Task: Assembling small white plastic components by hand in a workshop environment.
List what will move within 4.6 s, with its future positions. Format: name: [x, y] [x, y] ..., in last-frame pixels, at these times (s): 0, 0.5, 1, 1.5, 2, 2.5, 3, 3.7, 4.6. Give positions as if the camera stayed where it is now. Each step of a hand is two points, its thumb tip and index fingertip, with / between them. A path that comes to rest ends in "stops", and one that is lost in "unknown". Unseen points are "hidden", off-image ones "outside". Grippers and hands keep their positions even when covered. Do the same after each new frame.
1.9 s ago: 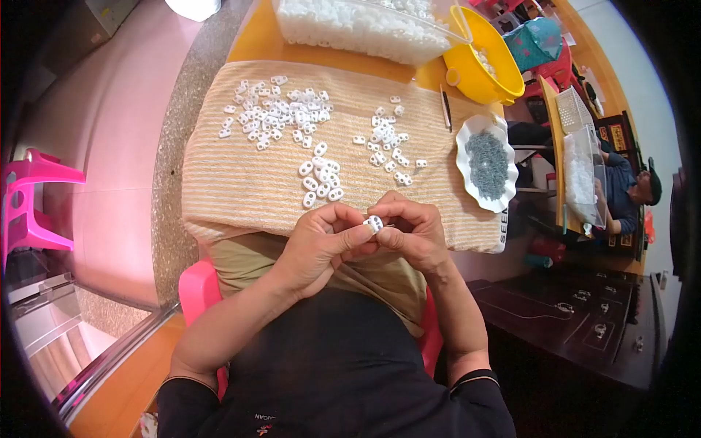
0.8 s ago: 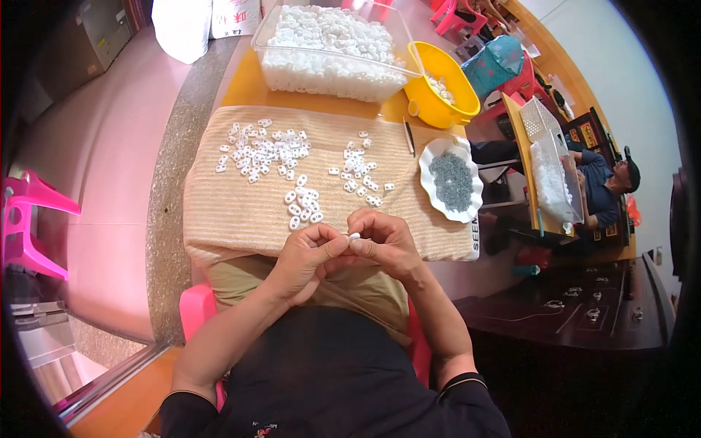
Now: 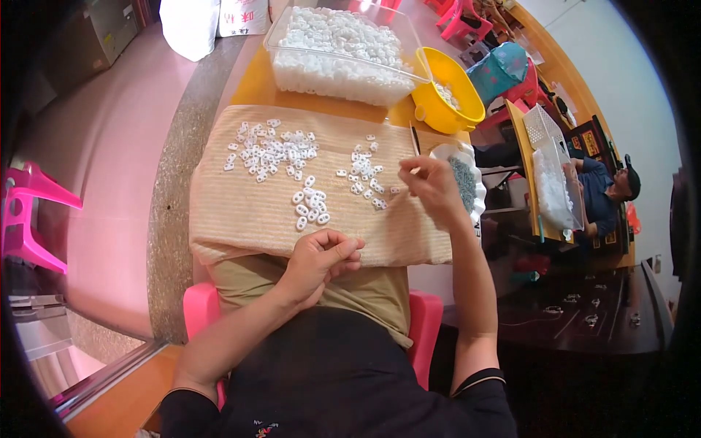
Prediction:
small white plastic insert: [394, 189] [394, 189] [394, 189] [394, 189] [394, 189] [398, 189] [391, 196] [380, 208] [366, 221]
right hand: [406, 171]/[405, 166] [394, 197]/[392, 198] [399, 201]/[403, 199] [398, 200]/[403, 200] [399, 196]/[401, 196] [414, 193]/[411, 195] [410, 195]/[407, 196] [408, 197]/[403, 200] [375, 225]/[374, 224]

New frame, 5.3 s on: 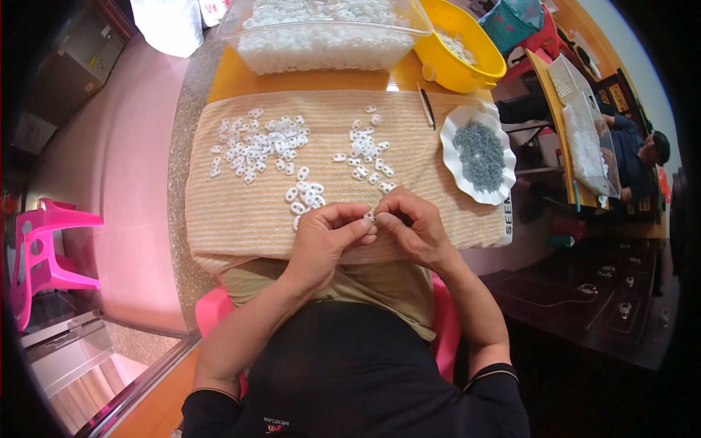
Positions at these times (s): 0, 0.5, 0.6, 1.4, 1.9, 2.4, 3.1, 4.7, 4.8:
left hand: [367, 220]/[369, 212] [367, 222]/[370, 212] [367, 222]/[370, 212] [364, 219]/[369, 210] [365, 219]/[369, 211] [365, 220]/[367, 208] [379, 236]/[384, 228] [364, 222]/[366, 212] [364, 222]/[366, 212]
right hand: [380, 218]/[382, 217] [379, 218]/[381, 217] [380, 217]/[381, 217] [378, 213]/[374, 215] [380, 214]/[375, 214] [395, 156]/[393, 154] [329, 192]/[318, 183] [388, 213]/[383, 190] [386, 216]/[381, 193]

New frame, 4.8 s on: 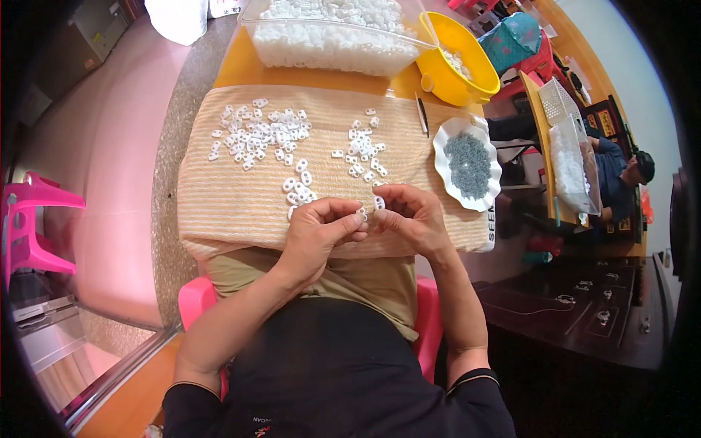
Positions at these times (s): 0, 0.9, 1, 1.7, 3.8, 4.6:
white oval plastic shell: [379, 203] [369, 210] [369, 210] [368, 212] [374, 212] [370, 208]
right hand: [379, 213]/[375, 191] [373, 218]/[367, 205] [373, 219]/[367, 204] [370, 223]/[365, 202] [373, 223]/[372, 201] [373, 216]/[369, 198]

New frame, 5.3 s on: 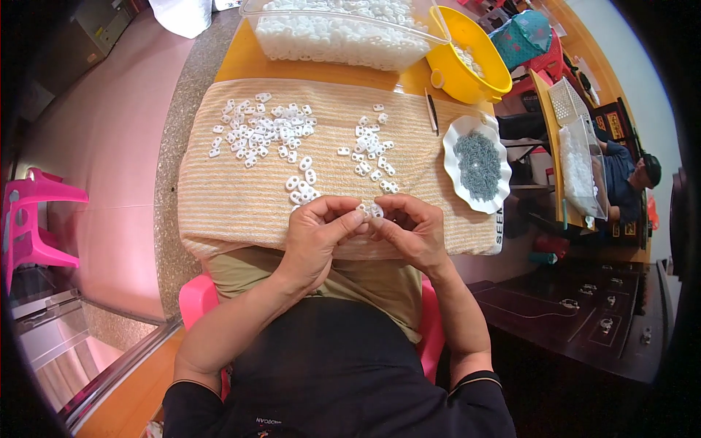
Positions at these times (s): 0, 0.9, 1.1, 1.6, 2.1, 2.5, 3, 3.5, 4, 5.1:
small white plastic insert: [363, 209] [363, 211] [365, 212] [367, 215] [368, 217] stops
left hand: [357, 215]/[357, 204] [358, 216]/[359, 205] [360, 215]/[361, 206] [361, 217]/[363, 208] [363, 219]/[365, 210] [364, 220]/[368, 212] [366, 222]/[370, 214] [366, 223]/[370, 214] [367, 225]/[371, 219] [366, 225]/[367, 220]
right hand: [377, 220]/[376, 202] [376, 222]/[373, 203] [378, 223]/[376, 202] [382, 222]/[379, 199] [381, 224]/[379, 202] [382, 225]/[378, 204] [378, 228]/[374, 206] [378, 228]/[373, 206] [380, 231]/[375, 209] [375, 235]/[374, 214]

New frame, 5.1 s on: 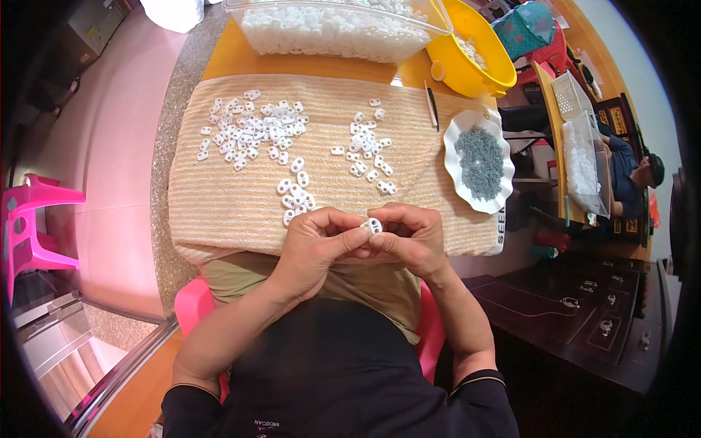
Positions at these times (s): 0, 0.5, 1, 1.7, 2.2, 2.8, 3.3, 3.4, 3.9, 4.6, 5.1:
white oval plastic shell: [373, 226] [376, 229] [378, 240] [373, 239] [433, 168] hidden hidden hidden hidden hidden hidden
left hand: [362, 230]/[363, 224] [366, 232]/[366, 230] [369, 243]/[363, 243] [364, 236]/[364, 234] [363, 225]/[367, 226] [369, 234]/[371, 233] [373, 237]/[374, 235] [373, 237]/[374, 235] [374, 235]/[374, 235] [376, 237]/[377, 237] [364, 222]/[371, 221]
right hand: [372, 239]/[370, 216] [373, 240]/[371, 219] [371, 254]/[371, 231] [368, 250]/[368, 229] [429, 175]/[430, 161] [426, 130]/[425, 120] [387, 171]/[391, 162] [387, 171]/[391, 165] [389, 174]/[394, 165] [369, 172]/[372, 170] [393, 178]/[395, 175]

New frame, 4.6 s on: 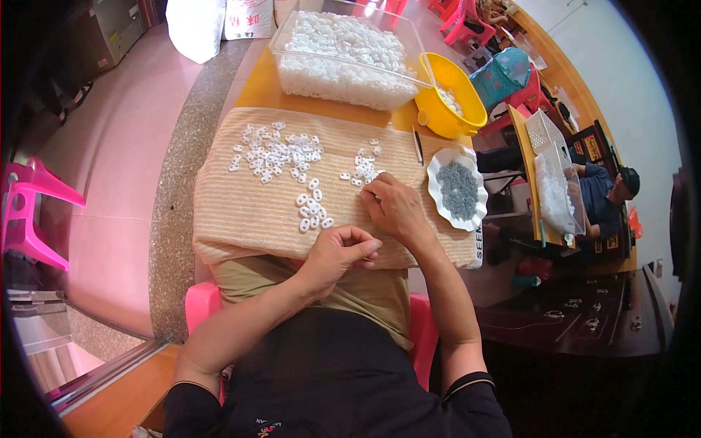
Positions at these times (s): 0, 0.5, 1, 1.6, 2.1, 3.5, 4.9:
left hand: [375, 243]/[375, 244] [366, 230]/[370, 231] [363, 230]/[370, 235] [367, 238]/[370, 235] [369, 240]/[370, 236] [367, 230]/[371, 224] [357, 228]/[359, 224]
right hand: [368, 195]/[370, 194] [388, 197]/[390, 196] [377, 237]/[381, 232] [388, 230]/[390, 225] [391, 204]/[393, 199] [376, 222]/[376, 224] [373, 229]/[371, 230]

